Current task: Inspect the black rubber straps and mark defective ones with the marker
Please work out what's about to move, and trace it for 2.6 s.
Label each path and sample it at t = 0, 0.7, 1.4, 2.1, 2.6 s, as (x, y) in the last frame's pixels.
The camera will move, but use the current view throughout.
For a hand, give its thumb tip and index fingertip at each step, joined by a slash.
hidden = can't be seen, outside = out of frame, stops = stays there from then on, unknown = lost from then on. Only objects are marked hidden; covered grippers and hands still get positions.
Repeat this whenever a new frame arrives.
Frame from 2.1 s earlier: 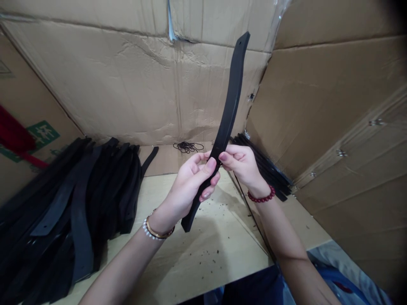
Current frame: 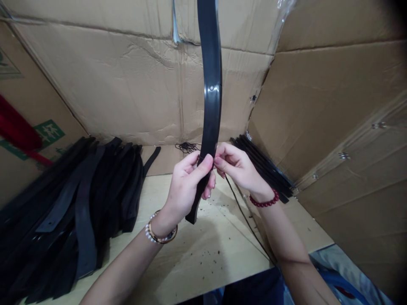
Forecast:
curved black rubber strap: (212, 106) (207, 107) (197, 130) (193, 144) (185, 136)
thin black cord: (240, 208) (246, 207) (246, 211) (247, 213) (247, 215)
left hand: (215, 156)/(215, 167) (207, 152)/(210, 167) (199, 146)/(200, 160) (201, 151)/(196, 159) (198, 151)/(192, 158)
right hand: (213, 161)/(216, 164) (210, 166)/(211, 161) (201, 168)/(201, 158) (204, 162)/(202, 162) (203, 162)/(202, 159)

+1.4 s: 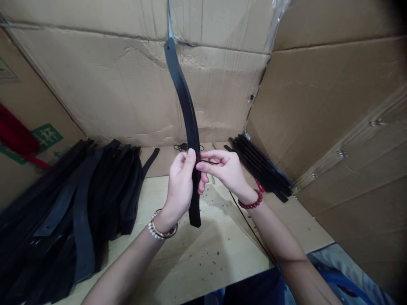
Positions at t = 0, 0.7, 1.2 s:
curved black rubber strap: (192, 131) (188, 145) (181, 137)
left hand: (194, 147)/(196, 161) (197, 152)/(192, 160) (194, 152)/(188, 160)

